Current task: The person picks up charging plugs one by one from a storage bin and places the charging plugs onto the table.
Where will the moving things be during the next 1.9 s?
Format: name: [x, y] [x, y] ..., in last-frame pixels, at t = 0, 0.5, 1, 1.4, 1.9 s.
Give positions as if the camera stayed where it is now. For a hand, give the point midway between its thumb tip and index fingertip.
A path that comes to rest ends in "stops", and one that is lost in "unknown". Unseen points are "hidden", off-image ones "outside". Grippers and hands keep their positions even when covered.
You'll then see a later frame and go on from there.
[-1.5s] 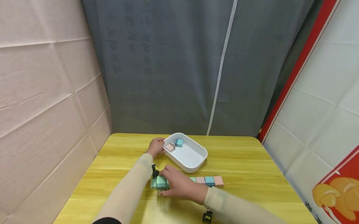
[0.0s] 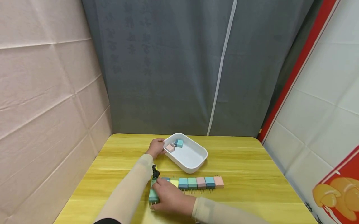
right hand: [151, 202] [151, 203] [151, 203] [150, 203] [165, 174]

